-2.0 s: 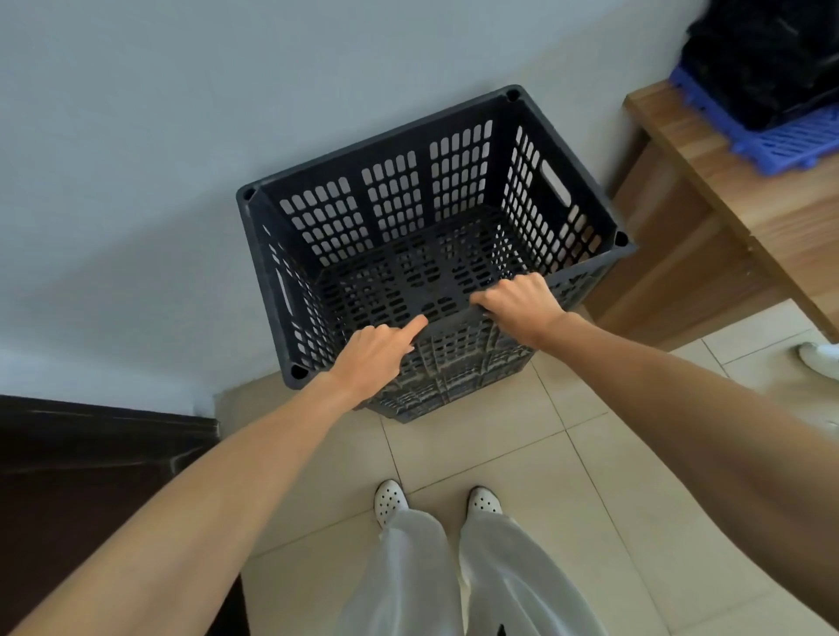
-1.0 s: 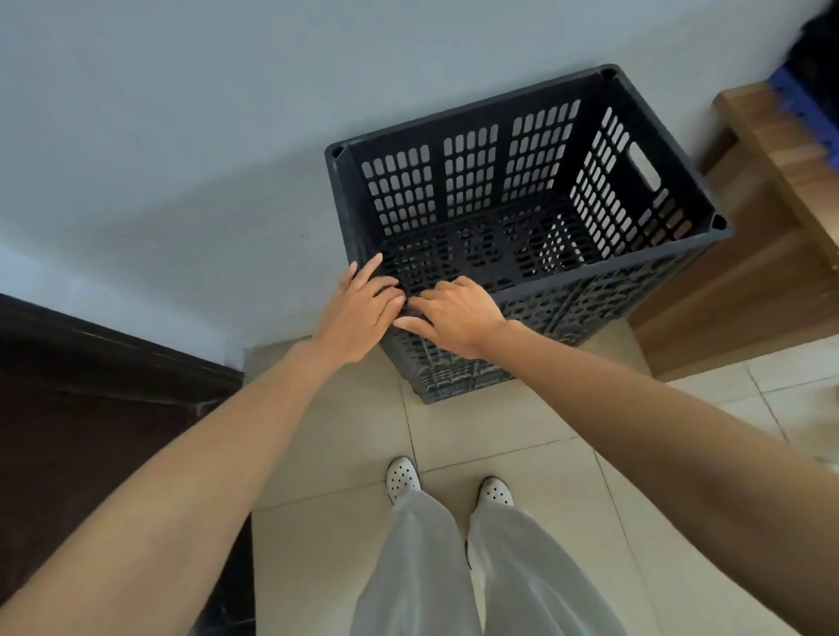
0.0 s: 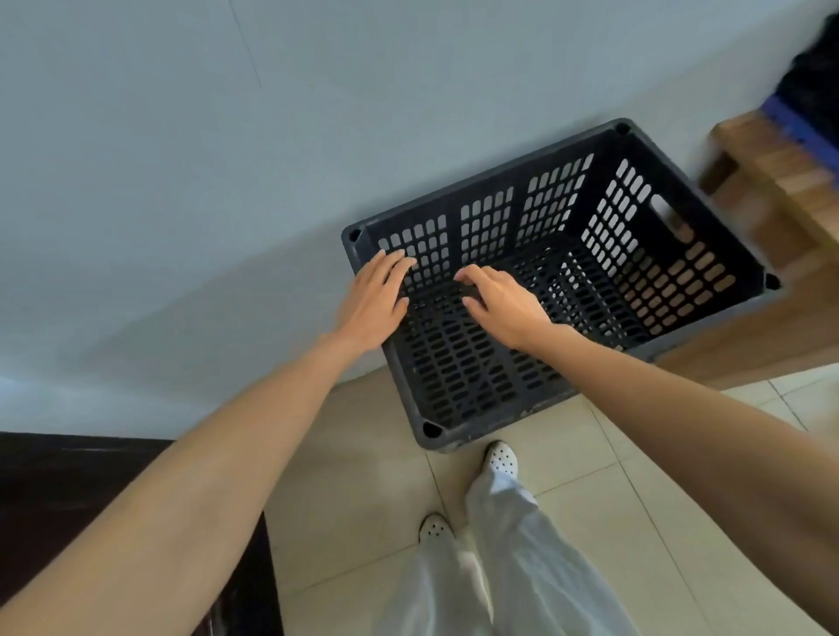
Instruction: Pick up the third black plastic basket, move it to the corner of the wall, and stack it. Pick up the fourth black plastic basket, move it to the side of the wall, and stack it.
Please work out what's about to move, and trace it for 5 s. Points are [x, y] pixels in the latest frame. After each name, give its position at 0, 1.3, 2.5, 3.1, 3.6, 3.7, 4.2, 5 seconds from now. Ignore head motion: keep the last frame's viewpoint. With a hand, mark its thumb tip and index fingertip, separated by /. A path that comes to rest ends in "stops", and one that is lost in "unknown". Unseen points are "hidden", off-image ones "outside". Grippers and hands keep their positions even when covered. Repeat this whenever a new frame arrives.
black plastic basket: [544, 288] [514, 321] [539, 304] [535, 306] [523, 313] [523, 311] [523, 311] hidden
left hand: [404, 296]/[409, 259] [462, 188]/[456, 180] [694, 192]/[690, 189] [694, 196]/[687, 199] [686, 251]/[712, 219] [720, 274]/[746, 248] outside unknown
right hand: [466, 297]/[459, 279] [473, 177]/[472, 179] [701, 217]/[709, 200] [704, 221]/[714, 211] [723, 286]/[768, 254] [750, 325]/[789, 301] outside unknown

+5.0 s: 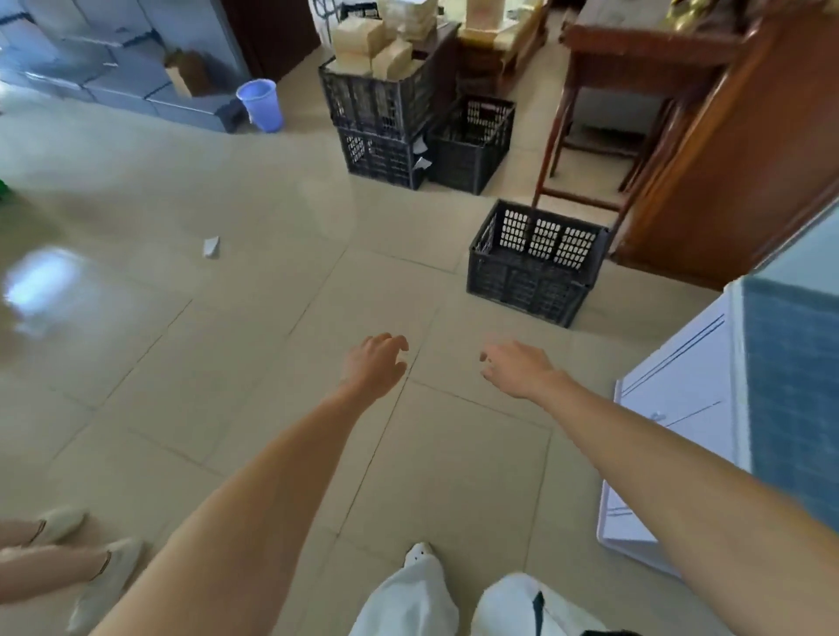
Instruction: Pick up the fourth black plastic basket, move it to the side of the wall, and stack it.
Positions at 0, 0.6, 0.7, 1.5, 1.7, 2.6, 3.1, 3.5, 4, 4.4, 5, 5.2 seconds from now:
black plastic basket: [537, 262] [537, 262] [537, 262] [537, 262] [532, 268] [517, 274] [482, 221] [427, 189] [334, 226] [298, 308] [360, 551] outside
left hand: [404, 358]/[406, 343] [534, 205]/[532, 201] [539, 191]/[536, 188] [536, 222]/[518, 230] [530, 247]/[508, 267] [491, 233]/[477, 241] [446, 161]/[428, 156] [378, 127]/[367, 125] [278, 174]/[270, 175] [283, 281]/[274, 283] outside outside
right hand: [488, 364]/[485, 357] [590, 213]/[594, 217] [589, 194]/[593, 199] [566, 186]/[571, 195] [558, 210]/[561, 209] [547, 199]/[556, 198] [527, 126]/[534, 131] [459, 68]/[466, 78] [336, 82]/[348, 90] [248, 153]/[257, 160] [202, 468]/[200, 463] outside/[162, 629]

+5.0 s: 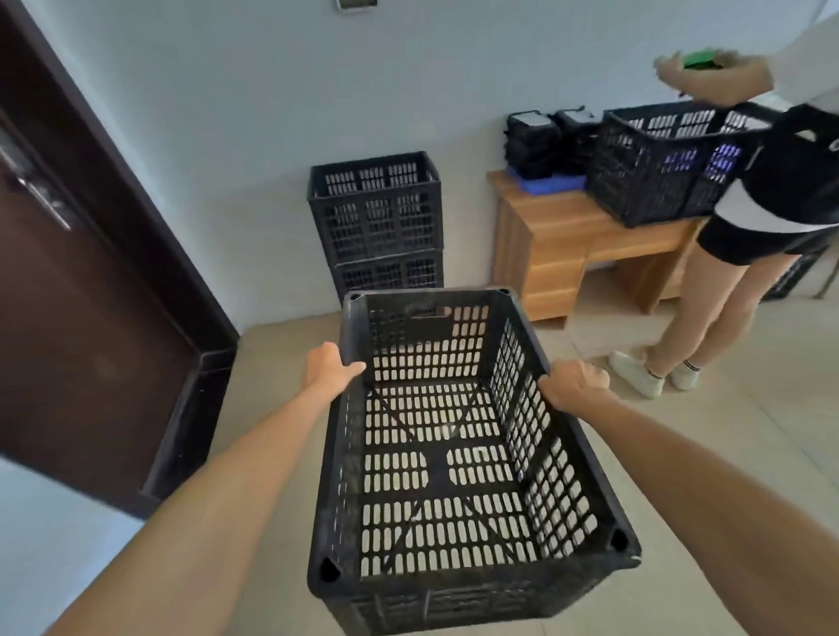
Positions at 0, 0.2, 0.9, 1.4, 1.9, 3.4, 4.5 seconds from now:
black plastic basket: [452, 452] [401, 396] [342, 216] [341, 157] [354, 147] [354, 144] [354, 128]
left hand: [364, 364]/[343, 372] [316, 325]/[304, 329] [260, 160]/[262, 162] [279, 97]/[275, 96] [301, 91]/[297, 92] [305, 101]/[303, 102] [339, 77]/[351, 65]
right hand: [549, 375]/[559, 382] [483, 322]/[492, 328] [400, 143]/[406, 155] [395, 89]/[403, 102] [397, 78]/[405, 90] [392, 108]/[401, 91] [346, 109]/[356, 90]

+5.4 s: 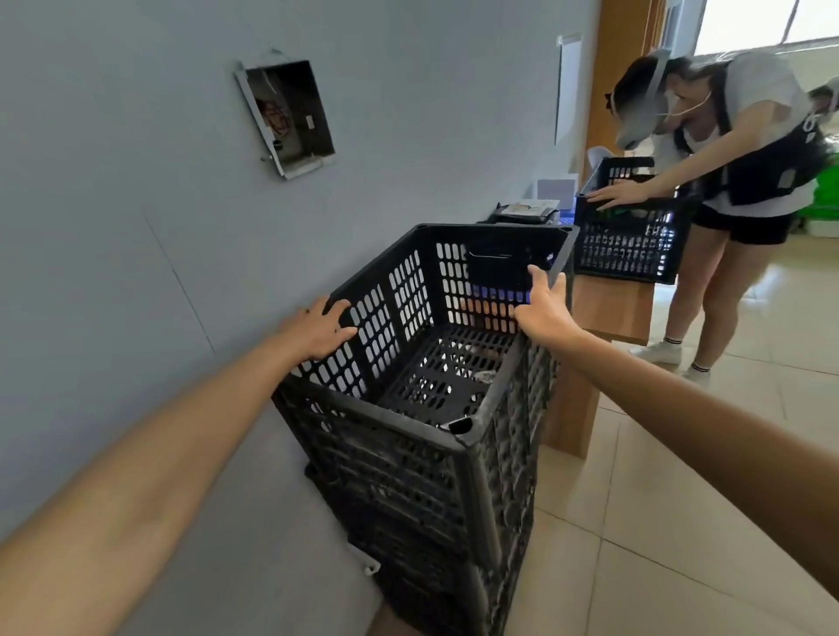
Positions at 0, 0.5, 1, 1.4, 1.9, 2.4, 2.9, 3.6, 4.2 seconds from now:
black plastic basket: [426, 374] [476, 349] [504, 340] [506, 325] [504, 322] [499, 323] [513, 319] [495, 311] [497, 307]
left hand: [356, 327]/[346, 301] [525, 303]/[497, 329] [549, 304]/[513, 335] [526, 298]/[494, 334] [513, 300]/[478, 336] [503, 310]/[467, 335] [500, 312]/[481, 343] [403, 399]/[401, 416] [405, 388]/[413, 413]
right hand: [525, 312]/[531, 266] [526, 286]/[512, 288] [541, 317]/[535, 300] [519, 308]/[486, 286] [515, 308]/[502, 288] [512, 309]/[508, 290] [522, 316]/[513, 297] [467, 397]/[429, 381] [469, 399]/[433, 388]

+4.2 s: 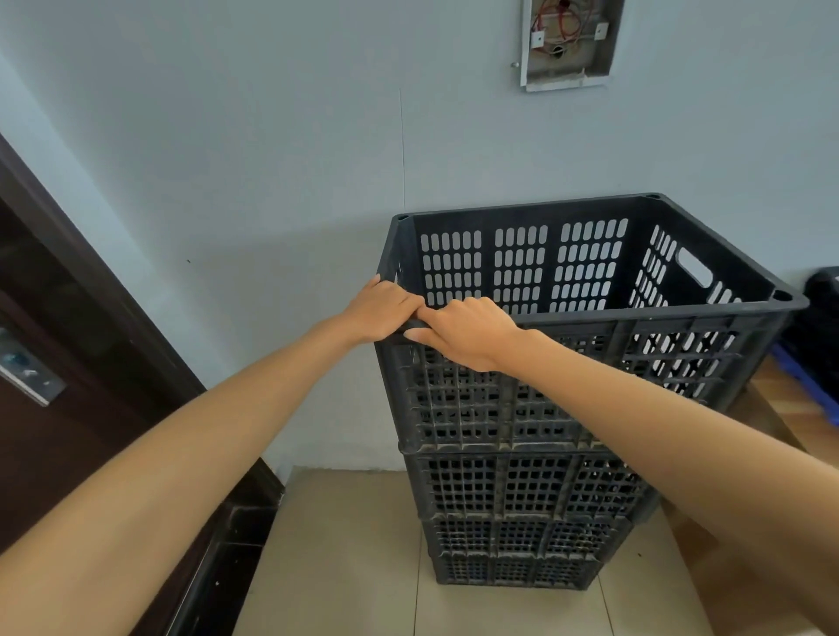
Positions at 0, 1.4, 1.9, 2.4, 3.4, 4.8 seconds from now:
black plastic basket: [564, 315] [535, 324] [529, 329] [547, 319] [546, 316] [550, 327]
left hand: [413, 297]/[413, 320] [433, 251]/[441, 204] [548, 216]/[569, 187] [644, 243]/[667, 191] [672, 227]/[701, 204] [761, 314]/[734, 296]
right hand: [407, 328]/[425, 312] [471, 239]/[459, 203] [629, 225]/[642, 192] [671, 235]/[676, 196] [695, 258]/[724, 226] [765, 289]/[763, 281]

